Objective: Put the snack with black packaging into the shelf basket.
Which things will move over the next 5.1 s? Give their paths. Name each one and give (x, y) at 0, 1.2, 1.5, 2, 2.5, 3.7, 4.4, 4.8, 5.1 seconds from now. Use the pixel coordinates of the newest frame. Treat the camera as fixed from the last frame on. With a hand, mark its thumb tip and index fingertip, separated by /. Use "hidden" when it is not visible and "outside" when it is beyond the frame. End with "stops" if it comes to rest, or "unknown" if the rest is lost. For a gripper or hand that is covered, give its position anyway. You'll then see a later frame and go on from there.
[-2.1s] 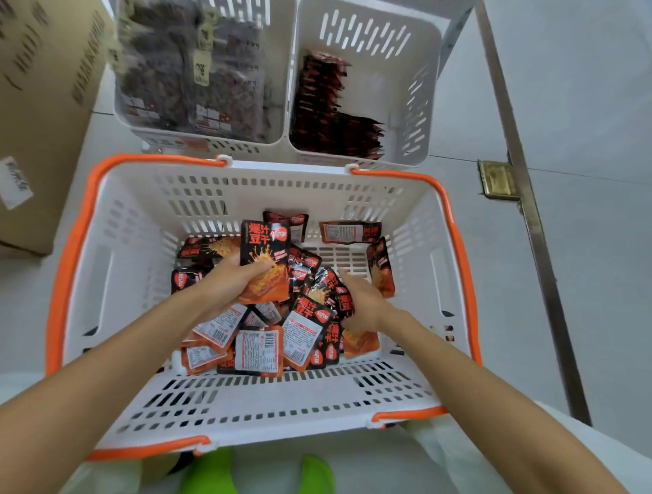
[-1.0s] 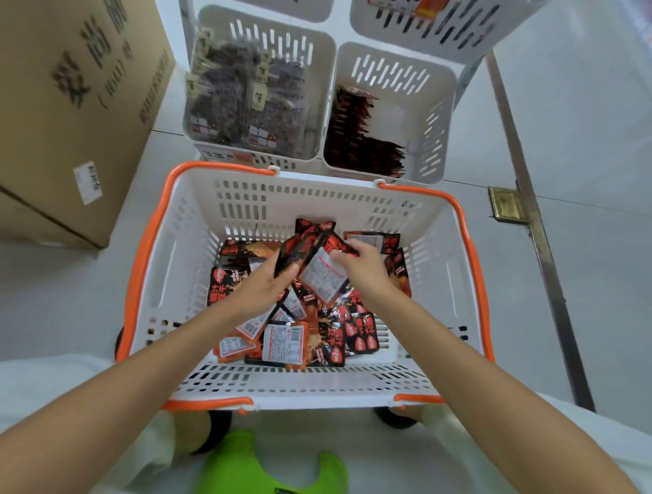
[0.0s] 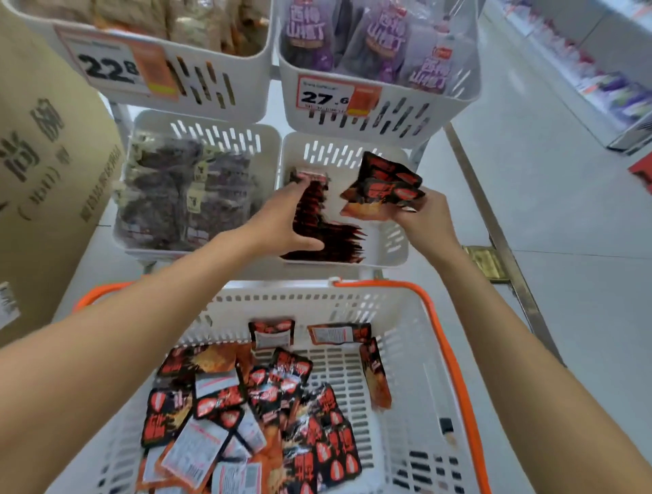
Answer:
stack of black snack packets: (382, 189) (335, 216) (337, 222) (337, 222) (337, 222) (337, 222) hidden hidden hidden
stack of black snack packets: hidden hidden hidden (311, 420) (279, 373) (264, 349) (374, 203) (340, 198) (335, 192)
left hand: (326, 244)/(309, 178) (322, 245)/(301, 192) (306, 252)/(297, 220) (227, 394)/(226, 363) (287, 401)/(287, 381) (287, 385)/(266, 345) (336, 241)/(316, 171) (321, 227)/(293, 166) (320, 229)/(291, 169)
right hand: (383, 211)/(385, 204) (320, 231)/(326, 199) (338, 234)/(341, 207) (303, 448)/(320, 399) (296, 379)/(298, 333) (235, 353)/(304, 281) (383, 218)/(384, 199) (330, 214)/(343, 191) (324, 207)/(332, 182)

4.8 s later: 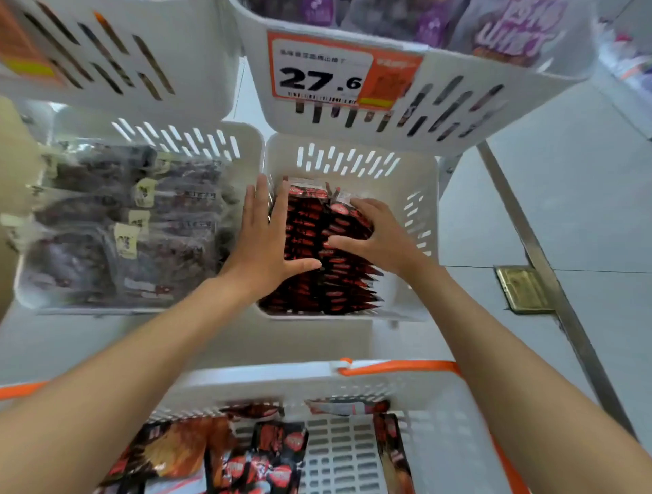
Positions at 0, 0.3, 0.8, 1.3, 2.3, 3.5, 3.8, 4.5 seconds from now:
stack of black snack packets: hidden hidden hidden outside (195, 478) (419, 281) (408, 289) (390, 280)
left hand: (320, 261)/(280, 178) (319, 264)/(278, 182) (270, 348)/(261, 297) outside/(112, 488) outside/(191, 474) (378, 341)/(371, 232) (327, 322)/(327, 248) (325, 326)/(323, 250)
right hand: (333, 241)/(349, 206) (324, 231)/(335, 194) (299, 378)/(305, 320) outside/(268, 469) outside (442, 296)/(440, 284) (425, 298)/(413, 284) (370, 306)/(388, 283)

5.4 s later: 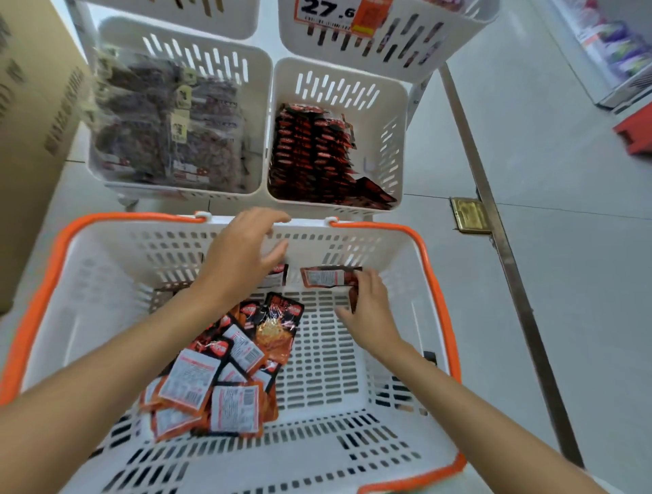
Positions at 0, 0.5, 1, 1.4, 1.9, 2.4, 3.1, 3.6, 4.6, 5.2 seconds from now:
stack of black snack packets: (354, 295) (278, 308) (222, 296) (194, 296) (206, 291) (190, 302) (261, 264) (335, 194) (360, 174) (363, 171)
left hand: (285, 241)/(287, 218) (280, 332)/(273, 316) (225, 311)/(221, 299) (198, 312)/(192, 301) (241, 303)/(223, 284) (202, 312)/(197, 300) (271, 302)/(270, 275) (336, 236)/(349, 204) (329, 203)/(314, 143) (336, 192)/(330, 142)
right hand: (341, 307)/(350, 274) (327, 290)/(341, 279) (293, 249)/(327, 259) (246, 315)/(251, 287) (243, 280)/(226, 294) (289, 355)/(280, 313) (257, 273)/(287, 217) (333, 222)/(329, 141) (343, 182)/(349, 150) (341, 186)/(359, 143)

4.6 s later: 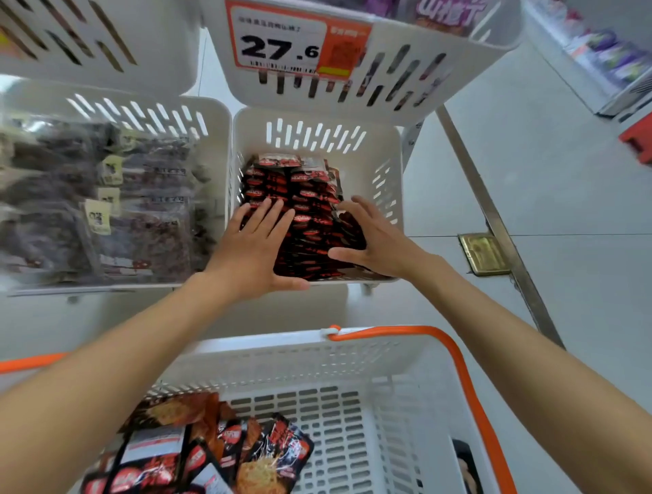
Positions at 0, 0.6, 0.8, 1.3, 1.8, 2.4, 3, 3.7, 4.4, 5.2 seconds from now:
stack of black snack packets: (275, 458) (275, 458) (275, 458) (275, 458) (275, 458) (275, 458) (236, 423) (192, 425) (155, 427) (309, 279)
left hand: (314, 283)/(291, 204) (322, 266)/(310, 202) (317, 251)/(291, 179) (306, 243)/(260, 167) (303, 244)/(270, 183) (186, 415)/(179, 367) outside/(201, 460) outside/(154, 438) (115, 489)/(156, 438) (272, 315)/(280, 281)
right hand: (331, 250)/(336, 206) (327, 258)/(346, 199) (335, 227)/(357, 181) (311, 193)/(324, 172) (339, 233)/(351, 194) (235, 453)/(231, 424) (218, 480)/(234, 444) (167, 486)/(178, 470) (211, 441)/(195, 456) (304, 333)/(293, 260)

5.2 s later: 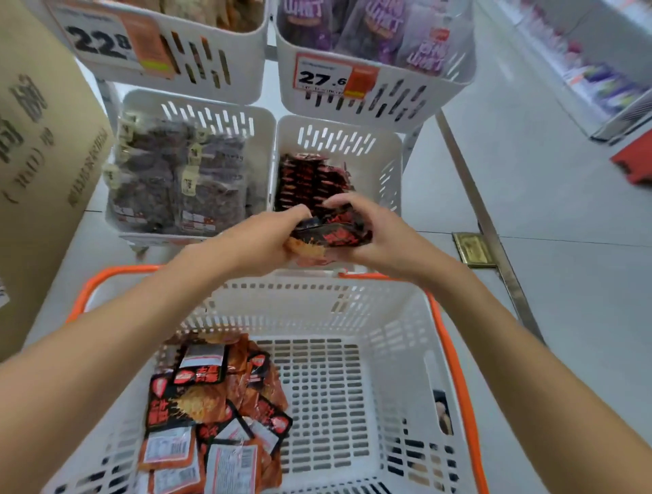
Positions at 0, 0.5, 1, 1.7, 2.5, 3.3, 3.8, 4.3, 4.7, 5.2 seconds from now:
stack of black snack packets: (328, 234) (373, 204) (361, 201) (357, 192) (360, 210) (360, 210) (360, 210) (360, 210) (360, 210) hidden
stack of black snack packets: hidden hidden hidden hidden (188, 409) (184, 370) (203, 377) (238, 353) (258, 327) (353, 206)
left hand: (302, 253)/(310, 230) (340, 216)/(339, 184) (336, 214)/(334, 184) (332, 216)/(328, 182) (177, 405)/(178, 368) (203, 379)/(202, 369) (212, 375)/(216, 361) (261, 389)/(255, 370) (273, 378)/(272, 340) (339, 235)/(342, 189)
right hand: (326, 256)/(321, 211) (389, 202)/(381, 187) (352, 196)/(359, 198) (347, 206)/(360, 180) (228, 477)/(246, 421) (253, 391)/(271, 355) (272, 369)/(279, 378) (268, 298)/(279, 289) (254, 335)/(256, 320) (353, 218)/(349, 201)

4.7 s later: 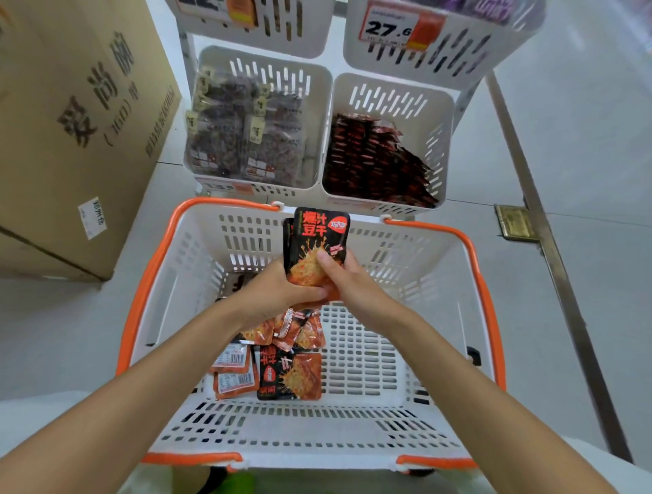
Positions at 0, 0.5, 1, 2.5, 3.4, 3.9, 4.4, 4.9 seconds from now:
stack of black snack packets: (317, 253) (407, 153) (415, 138) (412, 152) stops
stack of black snack packets: hidden hidden hidden hidden (325, 294) (297, 286) (264, 263) (246, 284)
black and orange snack packet: hidden hidden hidden hidden (280, 350) (280, 350) (280, 350) (301, 312)
left hand: (327, 295)/(326, 267) (390, 183)/(396, 141) (373, 172)/(365, 137) (312, 211)/(315, 193) (275, 299)/(263, 275) (287, 277)/(284, 268) (276, 275)/(279, 265) (252, 284)/(254, 275)
right hand: (314, 257)/(313, 250) (406, 164)/(405, 147) (412, 143)/(420, 146) (338, 233)/(331, 222) (354, 295)/(345, 280) (301, 300)/(318, 235) (284, 307)/(285, 276) (308, 295)/(309, 290)

